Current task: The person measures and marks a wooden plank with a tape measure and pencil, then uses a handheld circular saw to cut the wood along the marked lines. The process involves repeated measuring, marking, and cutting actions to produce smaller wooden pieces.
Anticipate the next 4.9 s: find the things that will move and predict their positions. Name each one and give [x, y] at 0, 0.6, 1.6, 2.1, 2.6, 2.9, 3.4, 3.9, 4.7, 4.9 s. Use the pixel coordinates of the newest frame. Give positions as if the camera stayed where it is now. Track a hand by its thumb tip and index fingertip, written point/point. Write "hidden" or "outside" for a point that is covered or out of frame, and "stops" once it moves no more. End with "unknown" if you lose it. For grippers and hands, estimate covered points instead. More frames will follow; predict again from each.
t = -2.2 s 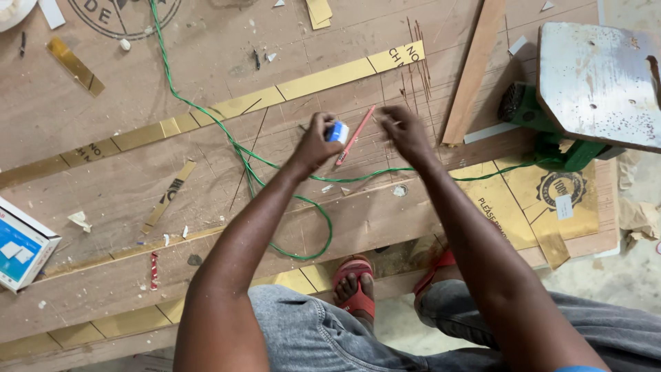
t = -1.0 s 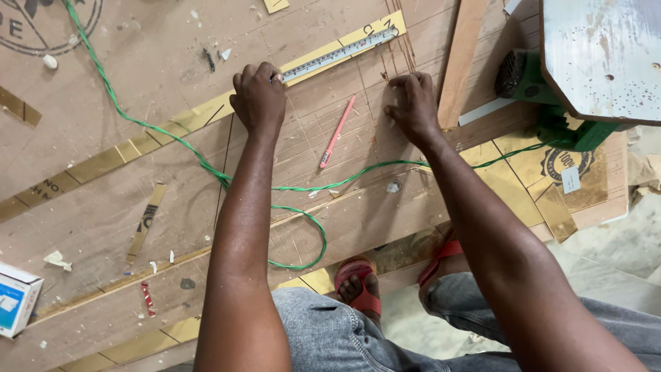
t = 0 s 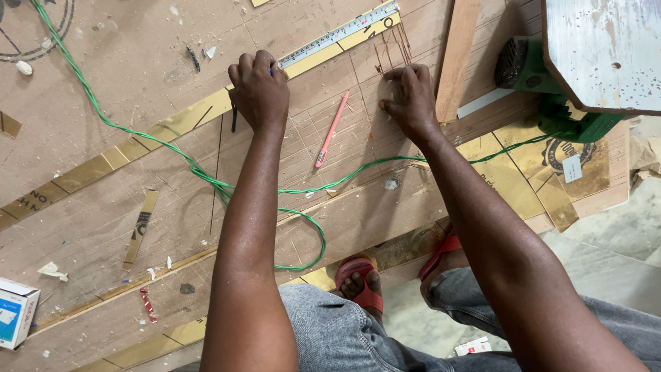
pink pencil: [332, 130] [332, 130] [332, 130] [332, 130] [332, 130] [332, 130] [332, 130] [332, 130] [328, 126] [404, 70]
left hand: [277, 68]/[271, 67] [279, 69]/[274, 68] [275, 65]/[272, 65] [275, 69]/[270, 66] [279, 68]/[272, 64] [281, 66]/[274, 65] [281, 66]/[275, 65] [280, 66]/[273, 63] [281, 65]/[269, 55] [280, 64]/[268, 53]
right hand: [383, 105]/[389, 77] [362, 95]/[361, 58] [337, 95]/[351, 43] [340, 95]/[354, 43] [343, 96]/[356, 44] [343, 94]/[357, 43] [344, 96]/[358, 44] [343, 97]/[357, 43] [359, 113]/[358, 109] [375, 78]/[380, 72]

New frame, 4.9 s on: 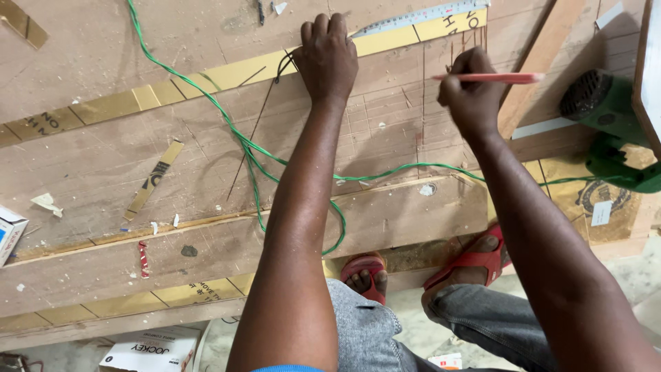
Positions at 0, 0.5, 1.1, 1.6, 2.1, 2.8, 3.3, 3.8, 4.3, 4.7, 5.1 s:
pink pencil: [487, 77] [437, 31] [432, 30] [432, 30] [431, 30] [434, 28] [432, 32] [461, 104] [449, 121] stops
left hand: [348, 39]/[341, 23] [350, 37]/[340, 24] [349, 36]/[339, 25] [350, 37]/[340, 26] [351, 36]/[341, 27] [349, 37]/[341, 26] [351, 36]/[341, 25] [350, 36]/[340, 24] [351, 35]/[346, 35] [355, 44]/[351, 44] [350, 44]/[344, 44]
right hand: [452, 78]/[458, 73] [402, 33]/[405, 29] [396, 33]/[402, 33] [396, 30]/[401, 29] [397, 30]/[402, 30] [401, 32]/[405, 30] [395, 32]/[402, 32] [444, 70]/[440, 63] [443, 112]/[441, 91] [434, 113]/[439, 86] [435, 115]/[443, 87]

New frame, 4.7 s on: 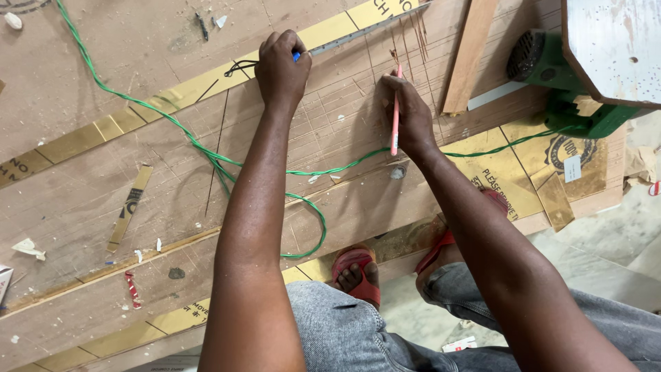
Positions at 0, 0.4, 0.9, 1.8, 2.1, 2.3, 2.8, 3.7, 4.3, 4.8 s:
pink pencil: [397, 110] [398, 112] [399, 113] [411, 63] [375, 49] [370, 44] stops
right hand: [388, 106]/[386, 80] [389, 108]/[389, 80] [390, 106]/[390, 82] [379, 54]/[375, 47] [344, 52]/[344, 51] [340, 48]/[340, 46] stops

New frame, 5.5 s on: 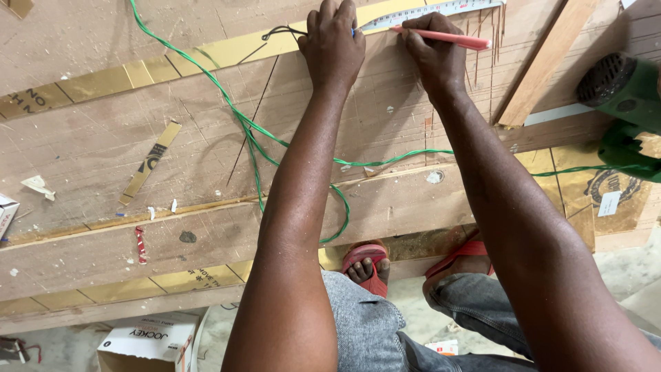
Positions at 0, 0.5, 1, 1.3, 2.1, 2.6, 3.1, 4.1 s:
blue tape measure: [350, 32] [351, 26] [337, 67] [331, 132] [324, 123] [317, 115] stops
pink pencil: [440, 36] [479, 77] [442, 136] [452, 150] [620, 91] [513, 26] [500, 63] [504, 73]
long gold laminate strip: [210, 57] [210, 57] [210, 57] [210, 57] [210, 57] [210, 57] [215, 18] [234, 33]
left hand: [356, 30]/[349, 19] [358, 25]/[351, 18] [350, 18]/[331, 19] [345, 101]/[324, 85] [358, 122]/[350, 92] [346, 75]/[341, 41] [344, 20]/outside [349, 31]/outside
right hand: [404, 33]/[407, 31] [446, 45]/[443, 37] [433, 132]/[435, 105] [439, 143]/[443, 128] [629, 82]/[637, 65] [505, 48]/[526, 6] [503, 77]/[498, 41] [509, 92]/[501, 48]

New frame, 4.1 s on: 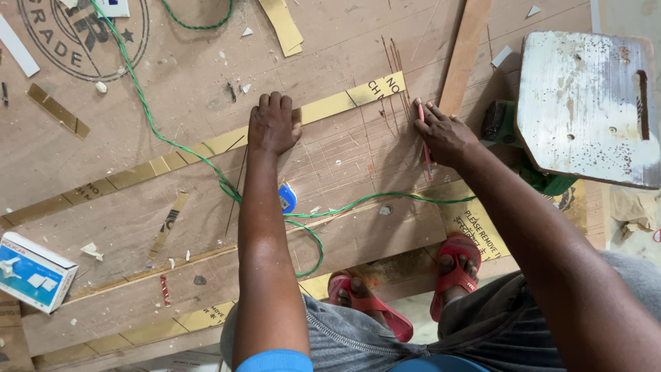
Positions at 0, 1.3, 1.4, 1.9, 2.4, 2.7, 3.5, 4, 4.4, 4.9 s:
pink pencil: [424, 139] [414, 135] [419, 127] [455, 105] [481, 103] [416, 112] [383, 125] stops
long gold laminate strip: [209, 148] [246, 114] [252, 114] [270, 104] [272, 101] [273, 98] [300, 93] stops
narrow wooden plank: [467, 46] [467, 46] [466, 55] [480, 65] [503, 64] [421, 63] [384, 45] [388, 40] stops
left hand: [296, 129]/[285, 106] [313, 102]/[307, 85] [314, 100]/[308, 83] [330, 90]/[324, 73] [333, 86]/[328, 67] [334, 85]/[330, 66] [369, 99]/[369, 54] stops
right hand: [433, 154]/[417, 122] [413, 146]/[415, 122] [407, 131]/[425, 104] [443, 108]/[475, 87] [465, 111]/[500, 86] [414, 119]/[426, 89] [377, 131]/[389, 106] stops

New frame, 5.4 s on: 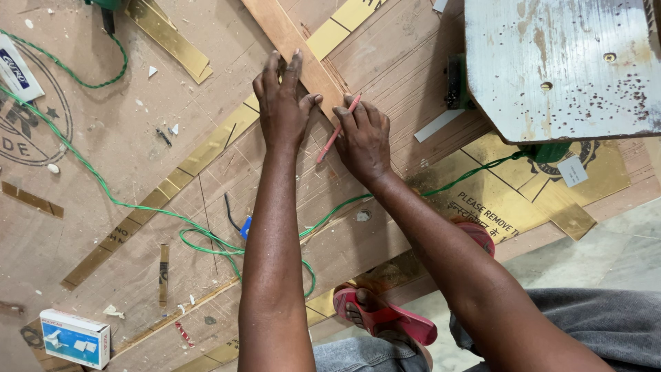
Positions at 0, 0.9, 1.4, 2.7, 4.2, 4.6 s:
pink pencil: [338, 129] [338, 128] [338, 128] [314, 164] hidden hidden
narrow wooden plank: [295, 50] [291, 47] [292, 47] [295, 53] [319, 81] [329, 87]
green circular saw with metal base plate: [554, 67] [554, 67] [554, 67] [554, 67] [493, 81] [423, 80]
left hand: [319, 101]/[298, 52] [326, 108]/[293, 40] [325, 107]/[293, 40] [323, 101]/[289, 40] [328, 109]/[296, 54] [329, 108]/[296, 51]
right hand: [337, 131]/[338, 106] [335, 132]/[337, 108] [336, 135]/[337, 107] [300, 190]/[307, 187] [525, 116]/[520, 92] [425, 138]/[430, 119]

